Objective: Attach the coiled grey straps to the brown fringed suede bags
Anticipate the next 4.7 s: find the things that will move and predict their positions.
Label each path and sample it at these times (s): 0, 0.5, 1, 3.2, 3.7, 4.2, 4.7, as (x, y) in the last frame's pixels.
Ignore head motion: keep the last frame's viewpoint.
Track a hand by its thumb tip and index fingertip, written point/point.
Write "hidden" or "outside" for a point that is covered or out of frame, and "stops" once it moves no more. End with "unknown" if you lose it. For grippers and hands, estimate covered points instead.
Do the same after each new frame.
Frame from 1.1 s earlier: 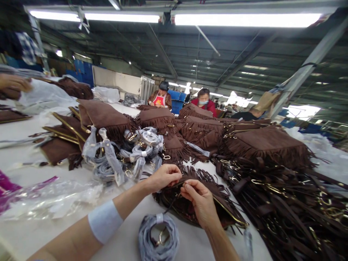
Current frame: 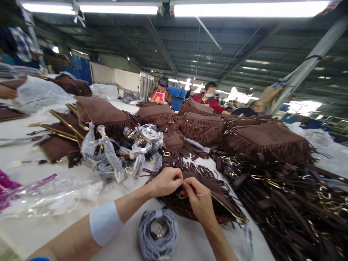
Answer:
brown fringed suede bag: (200, 196) (196, 194) (199, 193) (141, 96) (99, 106) (99, 110) (99, 110)
coiled grey strap: (158, 233) (154, 240) hidden hidden hidden hidden hidden
left hand: (181, 181)/(181, 184) (168, 199)/(176, 193) (179, 184)/(182, 190) (123, 94)/(125, 97) (97, 107)/(91, 120) (84, 207)/(85, 204) (100, 210)/(100, 209)
right hand: (184, 182)/(182, 188) outside/(161, 249) (202, 209)/(200, 210) unknown

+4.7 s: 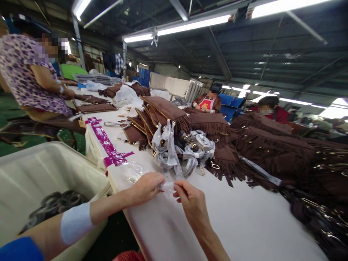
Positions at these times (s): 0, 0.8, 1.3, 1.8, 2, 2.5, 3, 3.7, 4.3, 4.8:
coiled grey strap: hidden hidden hidden hidden (209, 139) (216, 144) (232, 158) (302, 240) (288, 228) (303, 240)
left hand: (162, 188)/(161, 187) (191, 207)/(195, 189) (235, 217)/(225, 227) (236, 194)/(228, 197) (244, 197)/(237, 202) (203, 156)/(204, 150) (217, 139)/(218, 144) (269, 175)/(262, 183) (262, 173)/(255, 183) (265, 199)/(274, 202)
right hand: (175, 185)/(172, 187) (236, 214)/(233, 221) unknown

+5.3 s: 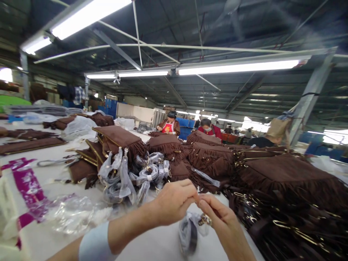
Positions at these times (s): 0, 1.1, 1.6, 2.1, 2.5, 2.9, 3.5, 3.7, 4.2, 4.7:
coiled grey strap: (189, 232) (194, 213) (238, 252) outside outside outside outside outside outside outside
brown fringed suede bag: (181, 172) (183, 173) (190, 210) (229, 239) (211, 223) (233, 247) (224, 237) (207, 224) (228, 257) (219, 257)
left hand: (193, 197)/(195, 205) (182, 172)/(180, 168) (195, 243)/(197, 239) (194, 215)/(198, 210) (178, 201)/(180, 200) (182, 205)/(186, 198) (178, 214)/(180, 218) (171, 204)/(176, 208) outside/(210, 253) (201, 220)/(196, 225)
right hand: (199, 202)/(195, 206) (214, 204)/(216, 214) (266, 222)/(268, 225) unknown

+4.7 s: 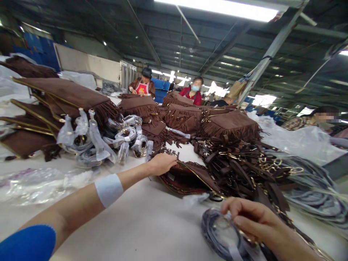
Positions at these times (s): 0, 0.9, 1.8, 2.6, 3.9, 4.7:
coiled grey strap: (224, 235) (184, 190) stops
brown fringed suede bag: (188, 179) (176, 171) (178, 172) (182, 174) (183, 167) (183, 169)
left hand: (176, 162)/(172, 166) (160, 159)/(161, 164) (159, 164)/(164, 161) (168, 160)/(166, 165) (175, 161)/(172, 162) (167, 157)/(168, 161)
right hand: (227, 212)/(230, 220) (169, 172)/(167, 177) (162, 176)/(162, 178) (178, 162)/(177, 162) (176, 151)/(175, 150) (172, 155)/(170, 159)

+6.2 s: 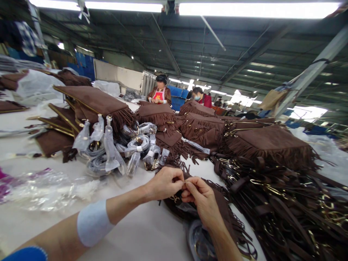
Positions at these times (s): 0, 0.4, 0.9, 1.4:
coiled grey strap: (202, 241) (202, 241) (202, 253) (187, 238)
left hand: (181, 183)/(182, 188) (181, 185)/(180, 190) (168, 195)/(179, 193) unknown
right hand: (187, 182)/(185, 186) (184, 183)/(182, 189) outside/(201, 251) (195, 244)/(192, 238)

